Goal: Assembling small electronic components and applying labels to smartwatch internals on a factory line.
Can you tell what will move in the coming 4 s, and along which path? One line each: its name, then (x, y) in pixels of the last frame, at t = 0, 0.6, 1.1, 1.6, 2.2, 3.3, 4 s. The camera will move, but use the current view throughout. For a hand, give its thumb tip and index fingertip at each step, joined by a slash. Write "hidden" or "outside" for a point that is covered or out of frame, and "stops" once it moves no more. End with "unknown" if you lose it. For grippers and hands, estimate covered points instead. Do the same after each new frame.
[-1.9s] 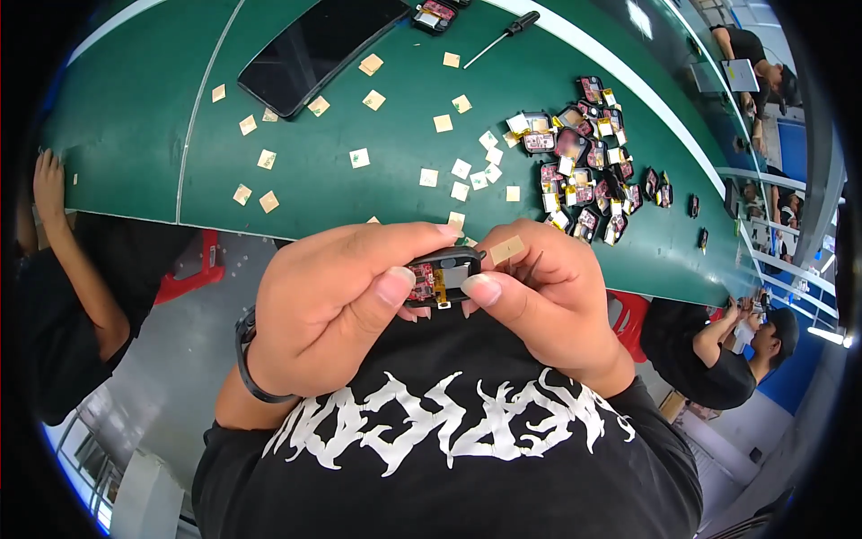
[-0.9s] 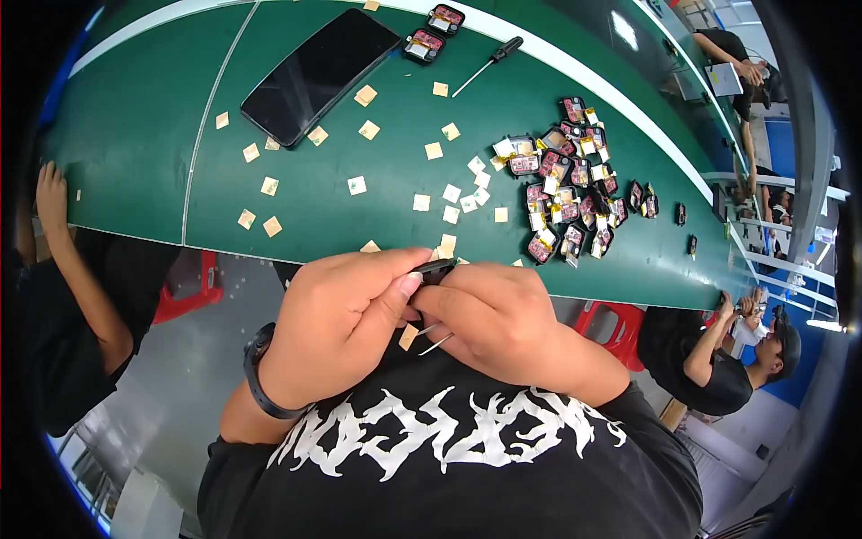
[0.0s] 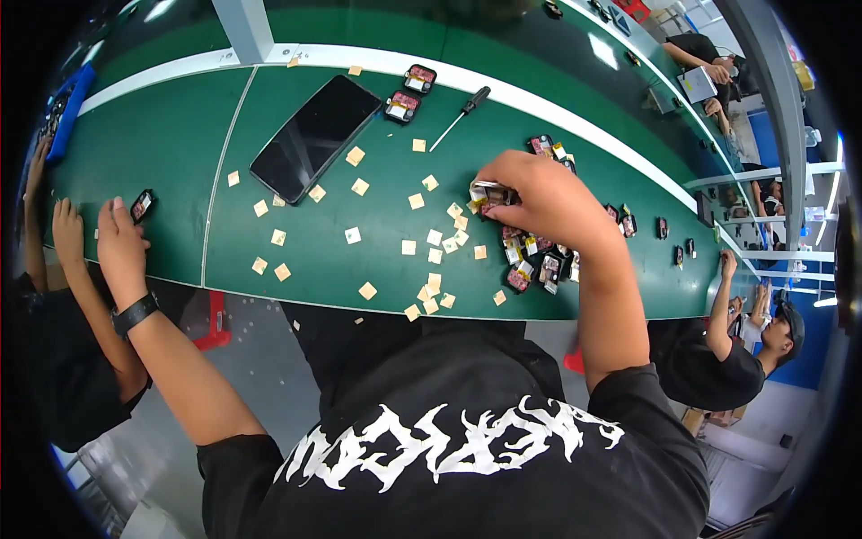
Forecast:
black smartwatch case with circuit board: (492, 197) (408, 257) (397, 250) (403, 248) (392, 266) (402, 256) (396, 254)
metal tweezers: (445, 283) (457, 230) (438, 247) (425, 249) (429, 251) (447, 275) (440, 253)
tan adhesive backing square: hidden hidden (405, 248) (402, 249) (399, 251) (426, 261) hidden
left hand: (120, 199)/(118, 203) (414, 270)/(420, 225) (403, 264)/(399, 214) (401, 262)/(408, 221) (408, 268)/(422, 243) (411, 265)/(413, 242) (406, 269)/(407, 240)
right hand: (499, 210)/(485, 177) (429, 248)/(434, 232) (439, 260)/(454, 256) (443, 263)/(446, 256) (409, 263)/(407, 243) (443, 276)/(435, 257) (416, 260)/(419, 247)

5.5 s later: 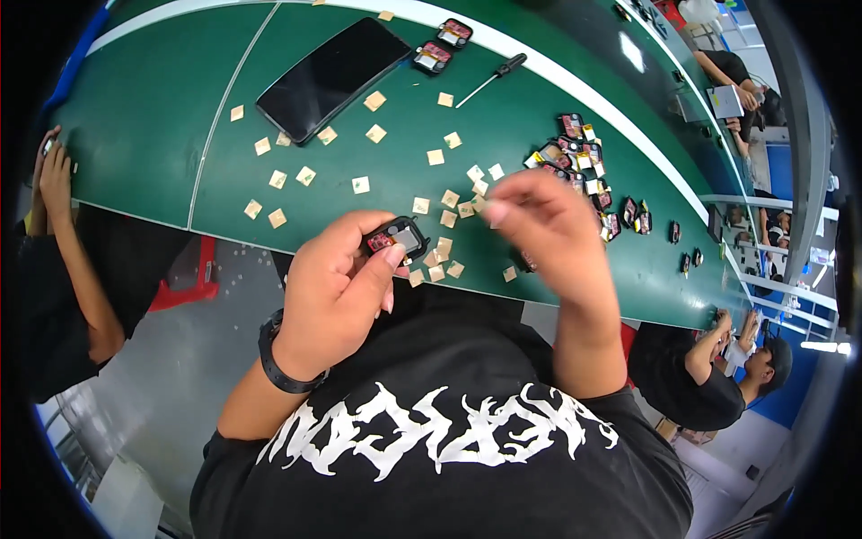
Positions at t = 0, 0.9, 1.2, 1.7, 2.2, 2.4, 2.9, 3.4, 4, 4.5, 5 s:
black smartwatch case with circuit board: (396, 241) (230, 147) (158, 116) (158, 116) (158, 116) hidden hidden hidden hidden hidden hidden
black smartwatch case with circuit board: (554, 155) (573, 142) (472, 206) (423, 226) (430, 232) (431, 234) (436, 245) (427, 259) (442, 244) (433, 244) (439, 248)
metal tweezers: hidden hidden (540, 195) (516, 218) (493, 240) (472, 236) (458, 246) (474, 252) (485, 253) (490, 257) (504, 248)
tan adhesive backing square: hidden (578, 138) (478, 193) (431, 224) (435, 227) (433, 227) (437, 241) (449, 246) (469, 239) stops
left hand: (394, 251)/(404, 228) (225, 171)/(229, 135) (146, 126)/(134, 119) (427, 252)/(430, 207) (433, 247)/(433, 222) (431, 251)/(430, 226) (436, 260)/(436, 240) (448, 273)/(450, 260) (435, 248)/(454, 239) (432, 254)/(451, 237) (427, 250)/(447, 231)
right hand: (492, 210)/(494, 199) (585, 149)/(587, 147) (501, 198)/(504, 198) (448, 233)/(446, 236) (466, 252)/(500, 267) (480, 255)/(488, 248) (477, 253)/(478, 246) (449, 269)/(452, 242) (466, 262)/(471, 254) (457, 255)/(459, 248) (465, 258)/(464, 248)

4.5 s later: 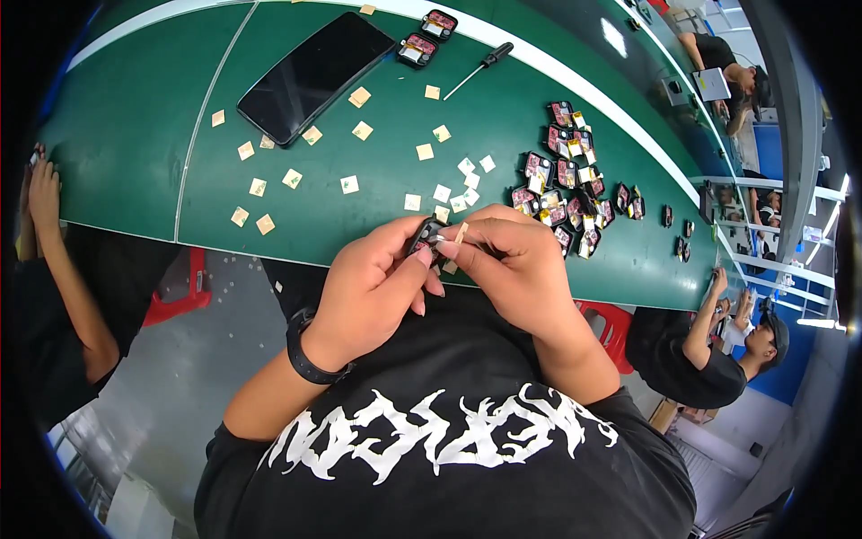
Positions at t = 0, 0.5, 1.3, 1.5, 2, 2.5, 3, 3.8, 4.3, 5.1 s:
black smartwatch case with circuit board: (426, 240) (431, 244) (431, 243) (430, 244) (435, 257) (438, 256) (422, 256) (266, 160) (144, 143) (144, 143)
black smartwatch case with circuit board: hidden hidden hidden hidden hidden hidden hidden (523, 211) (523, 213) (449, 232)
tan adhesive backing square: (461, 233) (464, 236) (468, 240) (462, 239) (480, 197) (475, 212) (521, 199) hidden hidden hidden
left hand: (425, 251)/(443, 232) (420, 247)/(438, 227) (426, 253)/(446, 237) (432, 258)/(452, 237) (429, 271)/(453, 243) (436, 275)/(456, 253) (420, 279)/(430, 241) (239, 185)/(244, 157) (151, 131)/(118, 120) (445, 249)/(453, 204)
right hand: (451, 250)/(452, 243) (459, 253)/(458, 243) (461, 256)/(457, 244) (462, 253)/(458, 240) (448, 252)/(463, 238) (445, 264)/(449, 241) (499, 241)/(499, 231) (532, 243)/(530, 200) (513, 236)/(517, 184) (478, 268)/(478, 240)

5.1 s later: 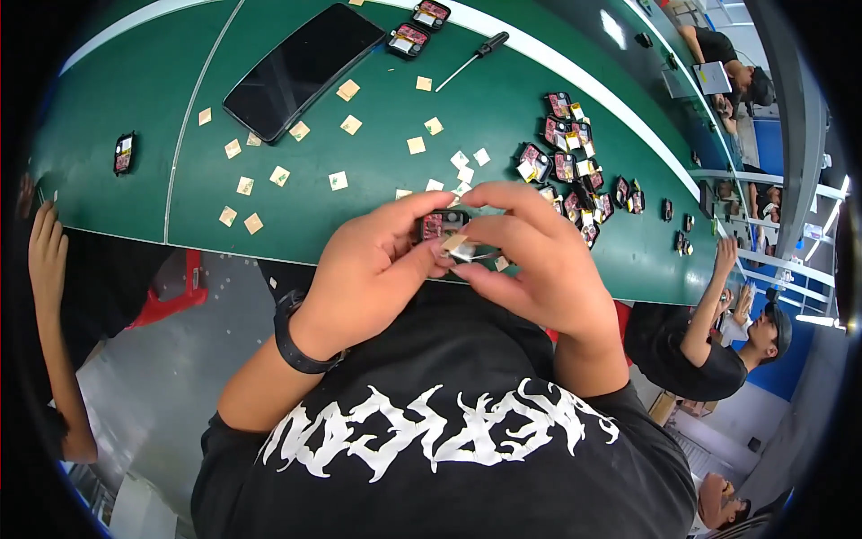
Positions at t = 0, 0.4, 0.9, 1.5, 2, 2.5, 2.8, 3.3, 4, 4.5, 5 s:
black smartwatch case with circuit board: (443, 229) (434, 231) (444, 227) (429, 227) (432, 226) (427, 223) (428, 222) (421, 226) (424, 228) (443, 262) (447, 272)
metal tweezers: (485, 256) (511, 250) (473, 236) (488, 240) (500, 243) (483, 245) (485, 241) hidden hidden (506, 306) (473, 309)
tan adhesive backing square: (454, 243) (458, 238) (463, 232) (468, 226) (478, 223) (474, 236) (476, 220) (467, 192) hidden hidden hidden
left hand: (439, 247)/(447, 200) (429, 238)/(435, 212) (430, 237)/(437, 212) (419, 231)/(432, 211) (426, 229)/(429, 212) (425, 230)/(427, 215) (423, 234)/(425, 216) (419, 238)/(423, 215) (409, 241)/(423, 182) (417, 278)/(439, 204) (415, 289)/(440, 221)
right hand: (473, 266)/(473, 237) (479, 249)/(514, 260) (477, 246)/(485, 241) (464, 264)/(472, 239) (466, 248)/(464, 236) (456, 241)/(454, 231) (444, 237)/(441, 233) (434, 223)/(445, 211) (479, 253)/(490, 262) (511, 300)/(527, 287) (515, 306)/(515, 291)

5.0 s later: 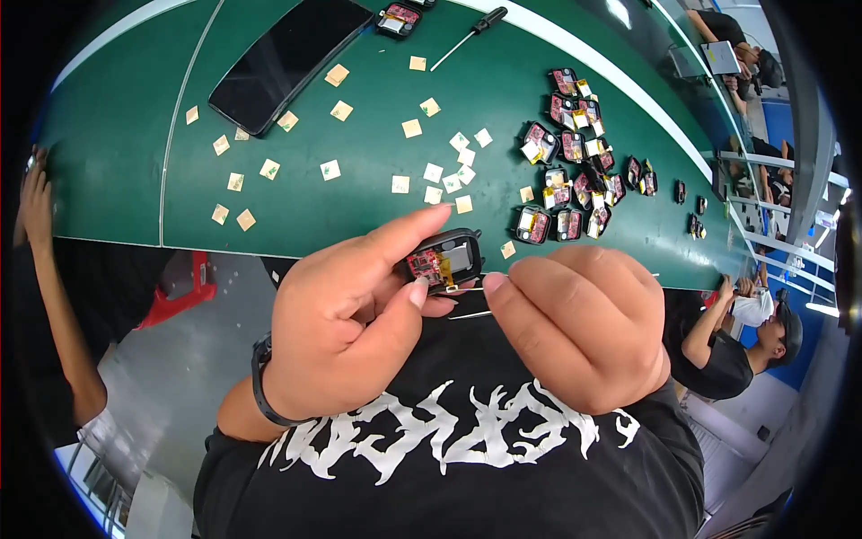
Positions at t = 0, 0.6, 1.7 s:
black smartwatch case with circuit board: (443, 263) (438, 270) (438, 287)
metal tweezers: (471, 303) (456, 306) (454, 328)
left hand: (409, 283)/(433, 208) (410, 289)/(436, 212) (411, 301)/(437, 227)
right hand: (517, 298)/(515, 283) (503, 304)/(505, 290) (505, 324)/(486, 297)

